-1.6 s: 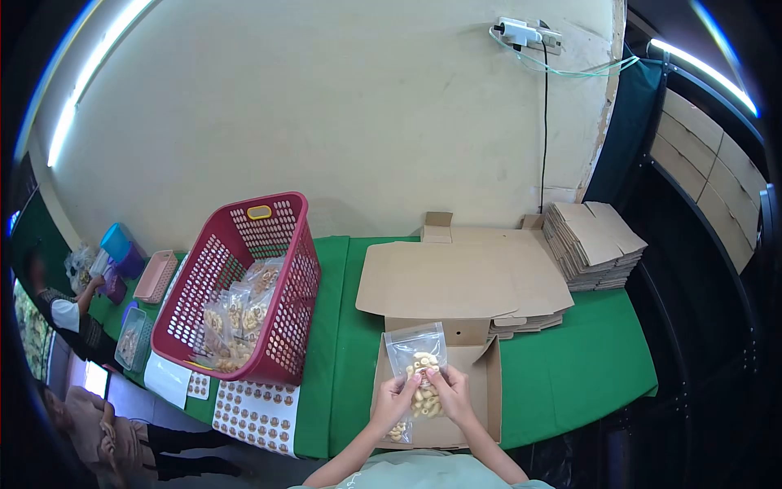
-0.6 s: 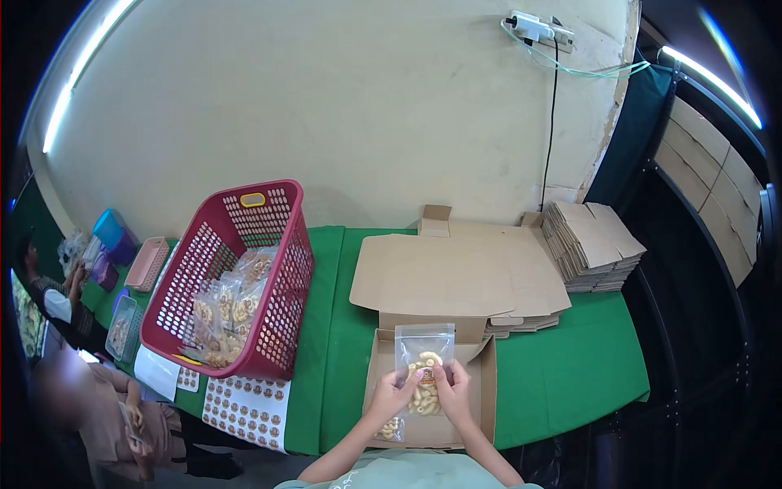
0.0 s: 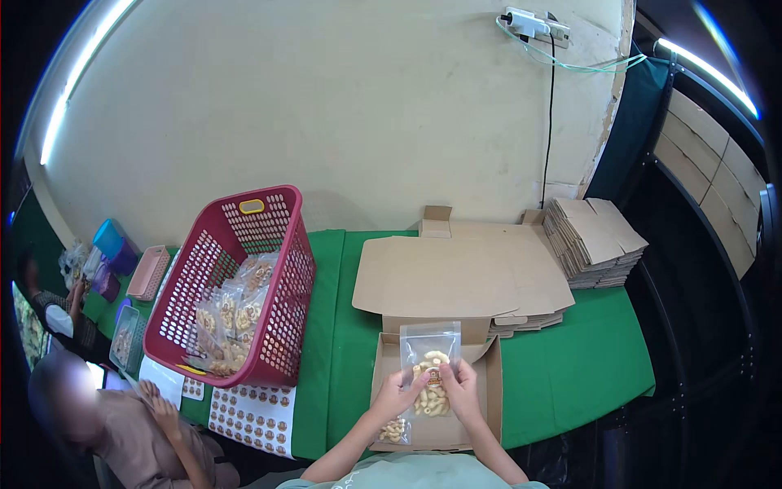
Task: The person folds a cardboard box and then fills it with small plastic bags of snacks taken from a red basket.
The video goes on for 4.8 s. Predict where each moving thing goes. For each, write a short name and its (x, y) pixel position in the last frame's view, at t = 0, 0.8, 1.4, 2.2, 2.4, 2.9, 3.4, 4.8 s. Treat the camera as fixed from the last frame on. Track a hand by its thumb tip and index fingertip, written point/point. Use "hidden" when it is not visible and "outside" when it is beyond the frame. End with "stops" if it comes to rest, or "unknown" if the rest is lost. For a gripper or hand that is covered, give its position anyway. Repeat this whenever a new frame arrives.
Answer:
clear zip bag of cashews: (430, 369) (429, 364) (412, 389) (413, 405) (411, 407) (407, 403) (409, 393) (417, 370)
left hand: (429, 376)/(428, 373) (422, 383)/(417, 380) (395, 359)/(399, 357) (411, 382)/(410, 379) (408, 381)/(407, 379) (403, 377)/(402, 375) (387, 380)/(388, 378) (414, 382)/(410, 360)
right hand: (441, 364)/(438, 366) (432, 376)/(435, 364) (417, 399)/(419, 386) (417, 383)/(415, 379) (416, 383)/(413, 378) (413, 376)/(412, 375) (424, 382)/(428, 380) (419, 386)/(416, 371)

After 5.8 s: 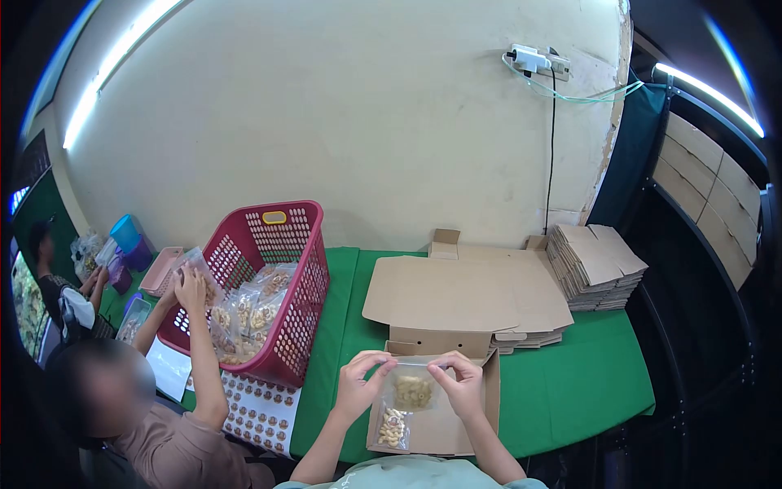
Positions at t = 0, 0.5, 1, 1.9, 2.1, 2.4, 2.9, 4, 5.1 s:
clear zip bag of cashews: (412, 385) (416, 391) (403, 383) (428, 407) (421, 415) (417, 421) (423, 423) (415, 432) (415, 432)
clear zip bag of cashews: hidden hidden hidden hidden hidden hidden hidden (231, 299) (229, 278)
left hand: (393, 365)/(392, 360) (399, 367)/(391, 354) (396, 389)/(398, 369) (420, 420)/(417, 404) (408, 425)/(397, 406) (410, 438)/(402, 408) (410, 439)/(411, 414) (253, 353)/(253, 344) (257, 362)/(255, 348)
right hand: (431, 368)/(432, 365) (444, 369)/(440, 368) (422, 380)/(428, 363) (433, 415)/(427, 422) (424, 427)/(423, 430) (422, 436)/(437, 407) (422, 441)/(422, 414) (285, 321)/(292, 329) (246, 269)/(249, 266)

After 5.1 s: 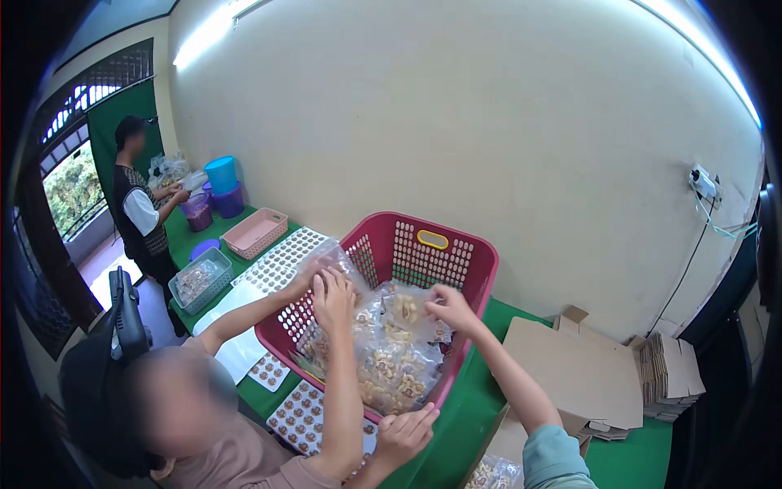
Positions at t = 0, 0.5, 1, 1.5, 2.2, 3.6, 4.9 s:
clear zip bag of cashews: (407, 312) (569, 430) (582, 467) (584, 467) (565, 464) (556, 451) (574, 448)
red plastic basket: (381, 320) (397, 322) stops
left hand: (426, 424)/(433, 411) (511, 446)/(503, 425) (572, 478)/(566, 471) (577, 475)/(570, 469) (551, 475)/(549, 466) (546, 450)/(540, 449) (556, 453)/(555, 446)
right hand: (427, 305)/(431, 304) (582, 404)/(575, 395) (580, 471)/(577, 463) (574, 474)/(572, 469) (564, 469)/(560, 468) (554, 452)/(551, 453) (570, 448)/(565, 449)

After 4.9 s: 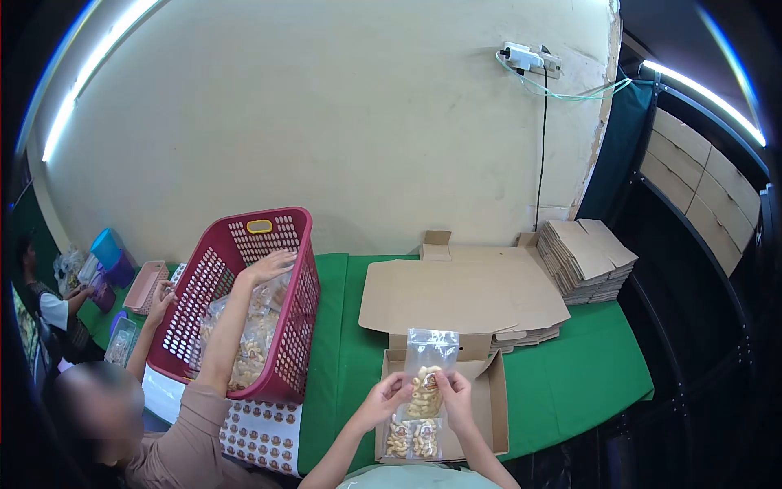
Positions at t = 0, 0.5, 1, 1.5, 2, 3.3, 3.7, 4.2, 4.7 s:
clear zip bag of cashews: (428, 377) (421, 386) (419, 392) (427, 398) (421, 412) (411, 403) (406, 409) (411, 393) (413, 416)
left hand: (412, 386)/(416, 378) (420, 396)/(418, 390) (421, 408)/(417, 398) (427, 412)/(426, 402) (413, 387)/(417, 387) (386, 390)/(392, 389) (385, 384)/(391, 386) (417, 402)/(405, 381) (406, 403)/(407, 394)
right hand: (434, 376)/(432, 378) (431, 391)/(430, 392) (427, 402)/(426, 394) (434, 407)/(432, 396) (435, 396)/(435, 390) (432, 395)/(433, 394) (431, 396)/(431, 398) (435, 388)/(432, 389) (418, 403)/(418, 397)

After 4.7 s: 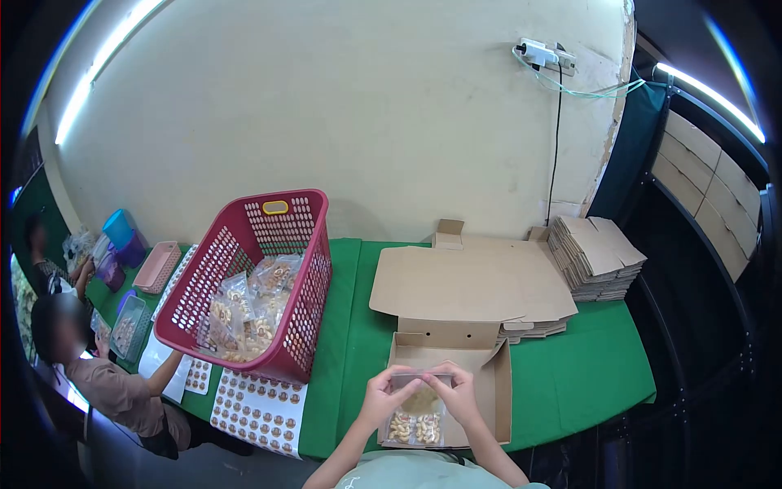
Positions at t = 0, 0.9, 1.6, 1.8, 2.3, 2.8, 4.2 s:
clear zip bag of cashews: (419, 394) (398, 387) (401, 396) (382, 416) (430, 398) (457, 399) (446, 424)
left hand: (412, 380)/(414, 372) (387, 361)/(389, 355) (373, 367)/(381, 365) (372, 372)/(380, 373) (423, 408)/(423, 401) (447, 410)/(441, 403) (208, 360)/(203, 348)
right hand: (424, 381)/(425, 374) (423, 367)/(427, 369) (434, 382)/(426, 379) (428, 418)/(415, 405) (454, 422)/(448, 419) (465, 409)/(461, 410) (309, 337)/(307, 326)

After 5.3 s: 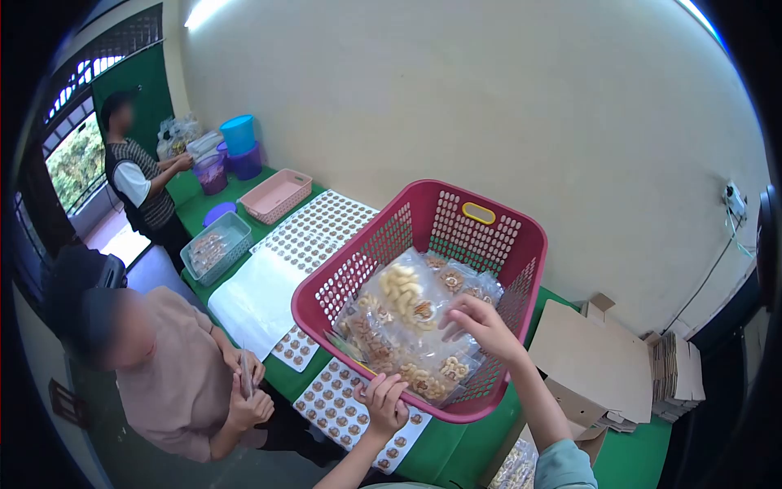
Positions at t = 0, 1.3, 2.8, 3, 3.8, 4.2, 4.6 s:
clear zip bag of cashews: (413, 293) (592, 440) (581, 460) (581, 467) (584, 471) (595, 467) (592, 463)
red plastic basket: (419, 306) (452, 304) stops
left hand: (401, 400)/(403, 386) (584, 453)/(585, 448) (576, 482)/(570, 487) outside (583, 476)/(577, 476) (588, 476)/(586, 472) (583, 476)/(575, 477)
right hand: (450, 318)/(447, 318) (605, 459)/(600, 458) (577, 487)/outside (589, 480)/(581, 476) (588, 475)/(590, 464) (606, 471)/(609, 459) (596, 475)/(604, 469)

